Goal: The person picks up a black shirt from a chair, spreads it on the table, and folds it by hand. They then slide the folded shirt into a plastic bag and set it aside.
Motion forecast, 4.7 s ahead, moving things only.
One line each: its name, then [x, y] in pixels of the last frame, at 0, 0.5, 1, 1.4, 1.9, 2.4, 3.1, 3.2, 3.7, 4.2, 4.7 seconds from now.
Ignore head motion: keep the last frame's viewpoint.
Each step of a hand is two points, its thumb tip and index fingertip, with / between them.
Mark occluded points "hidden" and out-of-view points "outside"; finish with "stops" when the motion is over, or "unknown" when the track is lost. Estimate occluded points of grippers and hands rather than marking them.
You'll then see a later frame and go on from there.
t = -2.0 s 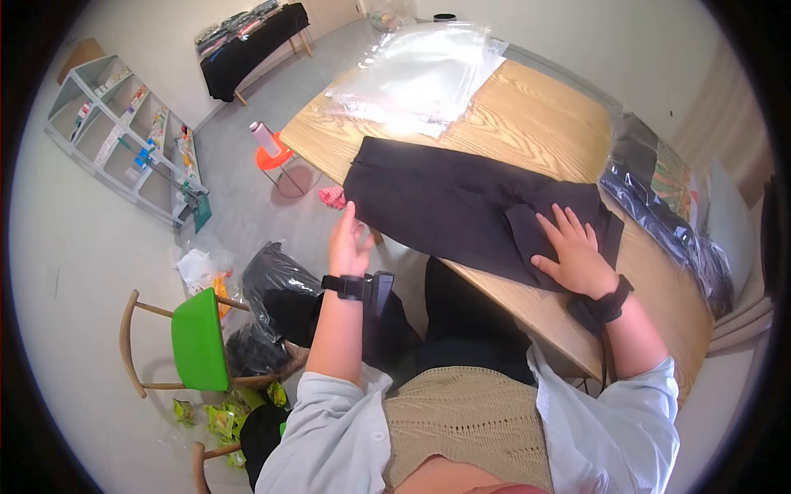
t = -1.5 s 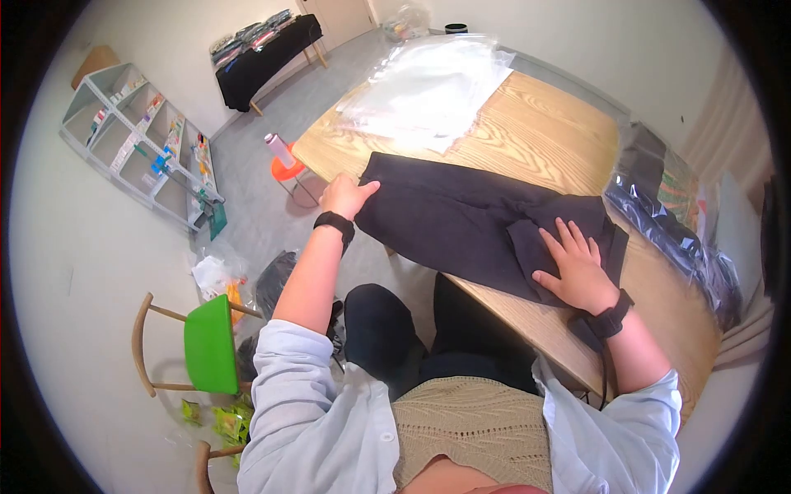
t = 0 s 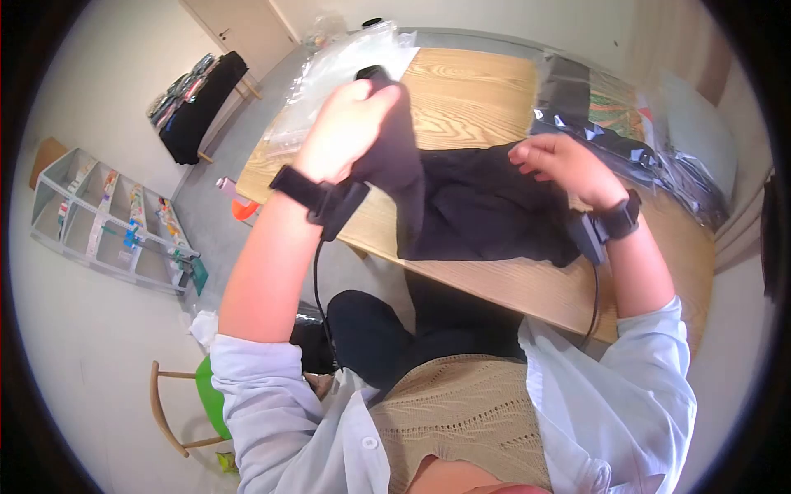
black polo shirt: [470, 198] [495, 205] [497, 202] [488, 198] [475, 179] [450, 222] [464, 217] [459, 217] stops
left hand: [398, 93]/[400, 105] [461, 186]/[466, 161] [439, 260]/[455, 238] [497, 271]/[511, 208] [499, 231]/[487, 182] [377, 204]/[380, 194] [389, 190]/[384, 177] [387, 186]/[381, 166] [393, 187]/[400, 179] [383, 162]/[378, 176] [382, 162]/[375, 148]
right hand: [525, 151]/[518, 159] [533, 148]/[533, 162] [559, 175]/[568, 180] [551, 181]/[553, 188] [508, 135]/[497, 140] [545, 153]/[524, 136] [508, 179]/[510, 170] [500, 162]/[500, 148] [467, 160]/[454, 156] [452, 174]/[446, 166] [454, 179]/[444, 174]

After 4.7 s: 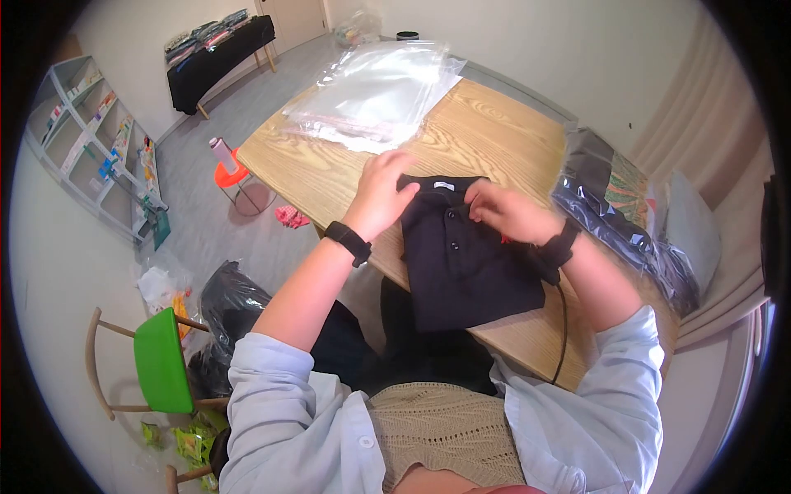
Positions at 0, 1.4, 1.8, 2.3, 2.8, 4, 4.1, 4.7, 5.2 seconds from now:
black polo shirt: [470, 259] [479, 243] [476, 243] [472, 241] [476, 240] [469, 239] stops
left hand: [416, 178]/[413, 162] [438, 186]/[441, 187] [441, 185]/[442, 186] [419, 198]/[414, 198] [429, 212]/[424, 221] [377, 131]/[379, 124] [378, 132]/[378, 129] [375, 116]/[369, 120] [424, 135]/[420, 137]
right hand: [482, 217]/[475, 209] [506, 197]/[512, 178] [507, 199]/[519, 187] [522, 198]/[526, 195] [523, 187]/[521, 184] [486, 268]/[502, 277] [486, 269]/[501, 277] [485, 266]/[501, 276] [497, 197]/[481, 223]

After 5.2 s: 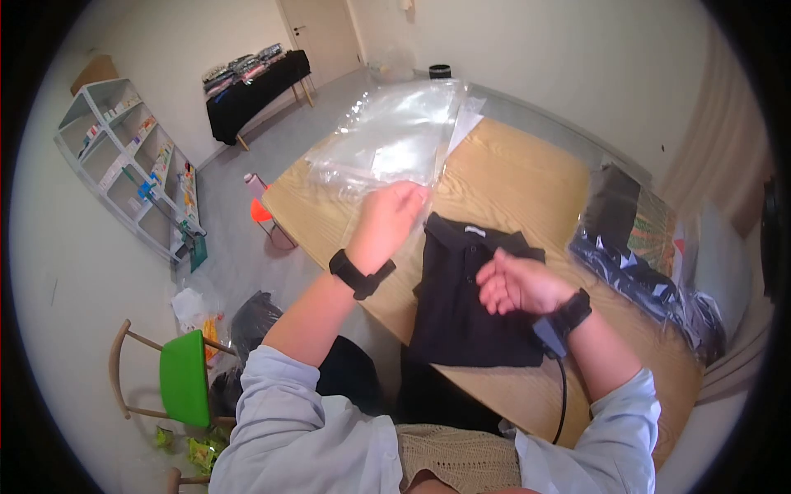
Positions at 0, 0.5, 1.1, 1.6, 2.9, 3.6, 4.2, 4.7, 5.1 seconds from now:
clear plastic bag: [389, 154] [415, 231] [408, 227] [401, 255] [393, 262] [387, 270] [321, 135] [352, 168] [361, 202]
left hand: [424, 194]/[422, 193] [401, 282]/[419, 241] [377, 266]/[388, 251] [397, 322]/[397, 284] [392, 303]/[396, 289] [442, 322]/[412, 270] [286, 168]/[296, 149] [333, 217]/[336, 206] [362, 222]/[367, 219]
right hand: [502, 254]/[486, 281] [505, 248]/[485, 251] [499, 265]/[493, 253] [510, 258]/[505, 254] [527, 230]/[506, 243] [485, 275]/[466, 273] [480, 281]/[465, 275] stops

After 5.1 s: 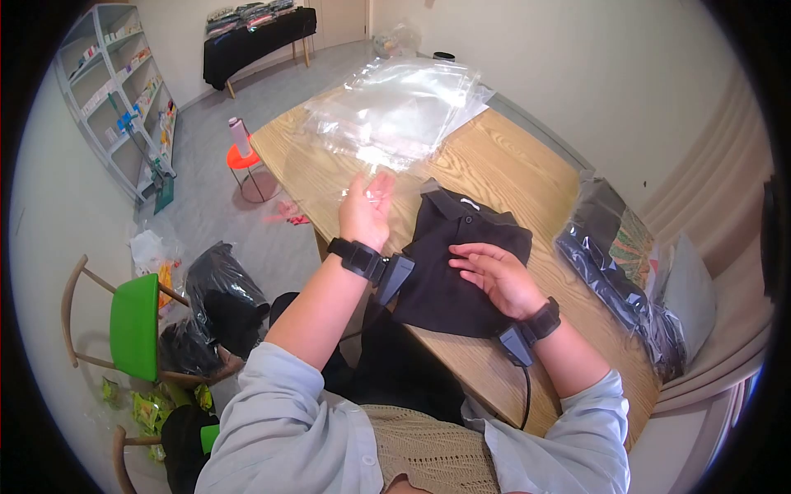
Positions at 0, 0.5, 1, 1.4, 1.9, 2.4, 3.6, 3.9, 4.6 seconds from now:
black polo shirt: [462, 263] [462, 263] [462, 263] [464, 268] [480, 318] [491, 320] [507, 308] [517, 298] [488, 306]
clear plastic bag: [365, 154] [369, 177] stops
left hand: [362, 175]/[365, 174] [371, 231]/[388, 236] [381, 258]/[391, 239] [429, 251]/[430, 235] [438, 330]/[436, 313] [466, 314]/[465, 304] [476, 288]/[484, 276] [487, 254]/[506, 249] [450, 238]/[498, 248]
right hand: [476, 253]/[461, 246] [480, 252]/[464, 242] [540, 256]/[540, 251] [502, 249]/[497, 254] [526, 302]/[529, 301] [529, 307]/[522, 300] [512, 292]/[511, 283] [526, 294]/[528, 277] [515, 287]/[519, 276]

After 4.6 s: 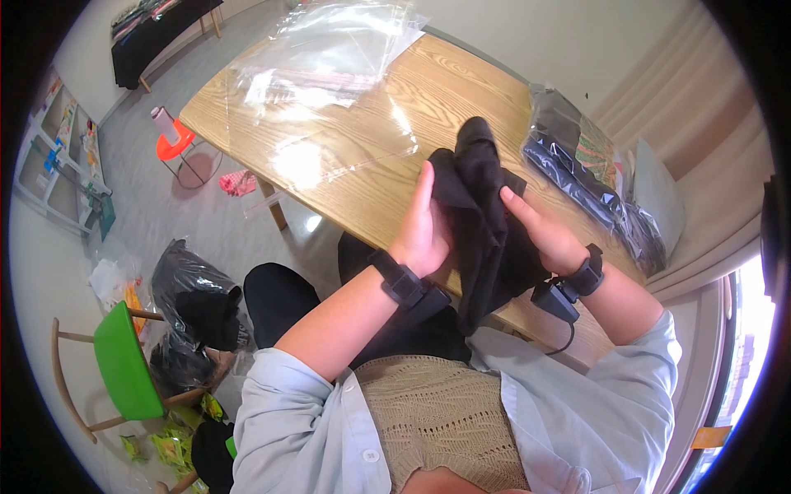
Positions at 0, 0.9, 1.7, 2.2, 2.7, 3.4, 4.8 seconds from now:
black polo shirt: [482, 222] [478, 229] [472, 226] [473, 228] [472, 229] [473, 231] [523, 203]
left hand: [430, 160]/[479, 163] [437, 175]/[436, 156] [413, 174]/[392, 150] [420, 228]/[402, 206] [429, 247]/[426, 224] [433, 247]/[407, 216] [301, 172]/[293, 141]
right hand: [505, 199]/[500, 189] [522, 164]/[500, 178] [528, 175]/[517, 176] [516, 210]/[522, 186] [501, 232]/[487, 197] [514, 224]/[507, 217] [533, 197]/[524, 184]

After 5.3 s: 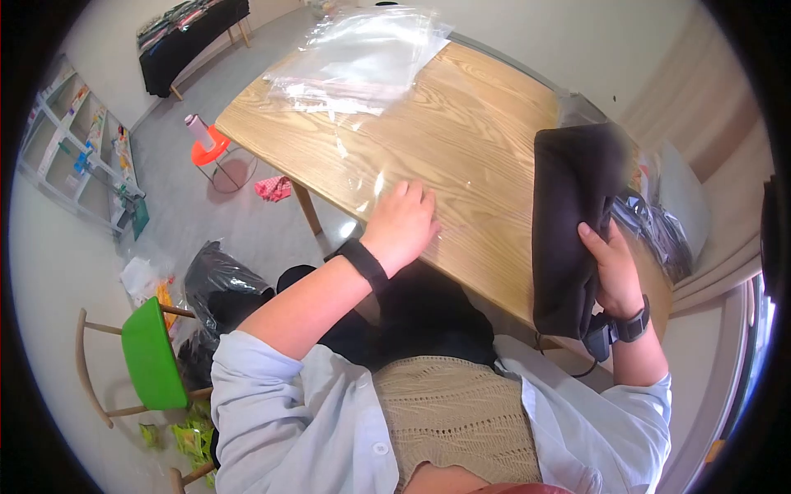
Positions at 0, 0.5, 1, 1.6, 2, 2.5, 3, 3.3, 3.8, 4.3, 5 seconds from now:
black polo shirt: [569, 226] [566, 230] [515, 257] [522, 246] [502, 235] [449, 175] [450, 166] [456, 160] [455, 168] [451, 173] [402, 195]
clear plastic bag: [420, 167] [435, 163] [474, 148] [483, 161] [458, 155] [464, 167] [468, 167] [482, 167] [463, 182] [464, 193] [405, 212]
left hand: [433, 224]/[432, 194] [435, 196]/[428, 196] [460, 162]/[445, 172] [510, 203]/[503, 181] [511, 193]/[504, 176] [537, 231]/[538, 204] [541, 255]/[544, 223] [551, 267]/[555, 233] [514, 255]/[514, 199] [456, 251]/[473, 200] [453, 275]/[433, 219]
right hand: [587, 222]/[580, 207] [585, 232]/[578, 214] [536, 264]/[531, 244] [521, 228]/[523, 213] [494, 209]/[490, 199] [472, 174]/[480, 164] [473, 160]/[474, 150] [472, 150]/[476, 142] [436, 210]/[432, 169] [422, 219]/[406, 171] [432, 203]/[429, 166]

